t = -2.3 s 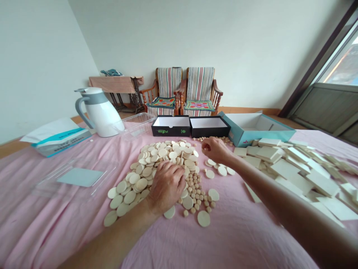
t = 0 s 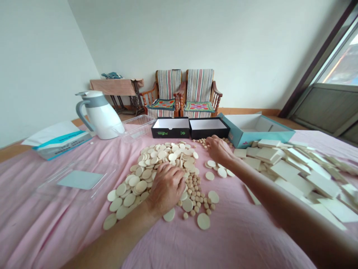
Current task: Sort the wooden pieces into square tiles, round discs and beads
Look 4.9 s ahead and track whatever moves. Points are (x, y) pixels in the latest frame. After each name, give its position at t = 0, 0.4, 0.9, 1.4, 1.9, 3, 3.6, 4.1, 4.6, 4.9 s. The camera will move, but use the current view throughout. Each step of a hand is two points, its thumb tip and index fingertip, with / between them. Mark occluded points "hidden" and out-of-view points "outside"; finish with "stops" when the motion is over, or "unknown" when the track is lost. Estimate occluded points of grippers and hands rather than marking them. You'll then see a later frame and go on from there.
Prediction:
right hand: (211, 147)/(206, 147) (196, 160)/(194, 160) (211, 148)/(206, 147) (202, 180)/(198, 179) (214, 145)/(210, 145) (210, 145)/(205, 147) (209, 149)/(212, 154) (212, 162)/(210, 166) (224, 171)/(221, 163) (253, 193)/(237, 176)

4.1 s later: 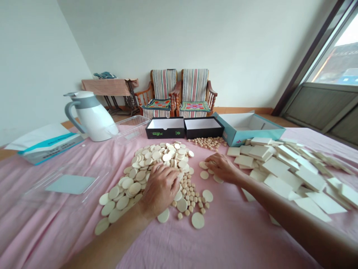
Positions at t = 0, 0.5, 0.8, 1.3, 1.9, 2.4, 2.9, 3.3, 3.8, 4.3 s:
square wooden tile: (249, 194) (249, 194) (249, 194) (275, 155) hidden hidden hidden hidden hidden hidden
right hand: (206, 162)/(205, 165) (218, 170)/(215, 162) (246, 191)/(231, 174) (265, 160)/(261, 145) (249, 167)/(242, 164) (244, 159)/(240, 160) (294, 141)/(290, 139) (237, 155)/(234, 151) (226, 156)/(231, 152) (234, 157)/(239, 151)

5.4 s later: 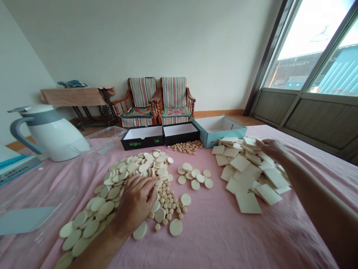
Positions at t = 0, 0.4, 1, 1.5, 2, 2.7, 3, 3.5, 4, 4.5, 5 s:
left hand: (157, 187)/(160, 182) (157, 189)/(163, 185) (155, 198)/(166, 191) (183, 234)/(188, 228) (176, 221)/(185, 214) (176, 221)/(186, 212) (174, 216)/(182, 212) (177, 217)/(184, 208) (173, 213)/(178, 206) (172, 214)/(173, 213) (172, 214)/(172, 214)
right hand: (254, 139)/(258, 144) (217, 173)/(214, 174) (216, 171)/(213, 172) (206, 186)/(202, 171) (193, 183)/(189, 170) (189, 180)/(188, 177) (190, 198)/(184, 193) (187, 192)/(179, 194) (186, 178)/(179, 174) (177, 177)/(171, 172) (179, 185)/(174, 181)

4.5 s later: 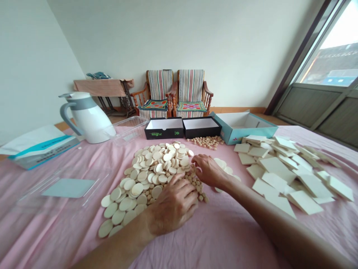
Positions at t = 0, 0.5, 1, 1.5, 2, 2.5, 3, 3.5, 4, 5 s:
round wooden disc: hidden hidden hidden hidden hidden (200, 170) (200, 170) (221, 157) hidden hidden
left hand: (199, 202)/(199, 201) (199, 202)/(198, 202) (198, 201)/(199, 200) (198, 197)/(197, 198) (195, 196)/(196, 196) (194, 196)/(195, 197) (194, 196)/(196, 196) (194, 196)/(197, 196) (194, 196)/(196, 196) (179, 179)/(186, 179)
right hand: (200, 168)/(193, 164) (201, 176)/(196, 172) (209, 168)/(205, 167) (195, 164)/(189, 162) (202, 160)/(196, 159) (206, 165)/(201, 163) (198, 171)/(200, 167) (223, 157)/(221, 153) (194, 168)/(191, 168) (192, 169)/(190, 172)

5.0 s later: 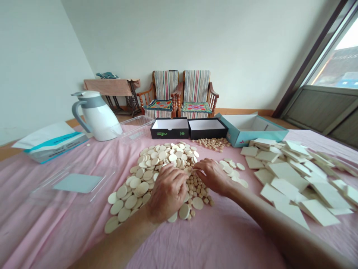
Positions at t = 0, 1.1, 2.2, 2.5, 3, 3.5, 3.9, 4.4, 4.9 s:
round wooden disc: hidden hidden hidden hidden hidden (195, 161) (222, 162) hidden hidden
left hand: (184, 180)/(191, 180) (184, 181)/(190, 182) (184, 180)/(189, 182) (184, 181)/(188, 183) (183, 180)/(189, 181) (178, 175)/(184, 176) stops
right hand: (196, 170)/(194, 173) (214, 147)/(209, 148) (213, 157)/(209, 159) (203, 175)/(197, 176) (215, 153)/(212, 153) (198, 163)/(196, 161) (220, 166)/(217, 162) (198, 163)/(196, 162) (195, 164)/(193, 161)

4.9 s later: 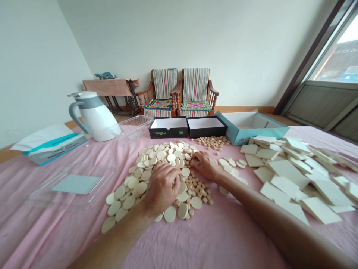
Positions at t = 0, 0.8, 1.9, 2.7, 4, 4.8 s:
right hand: (194, 163)/(192, 160) (211, 186)/(205, 187) (207, 175)/(202, 177) (199, 175)/(193, 175) (214, 153)/(212, 153) (201, 172)/(198, 171)

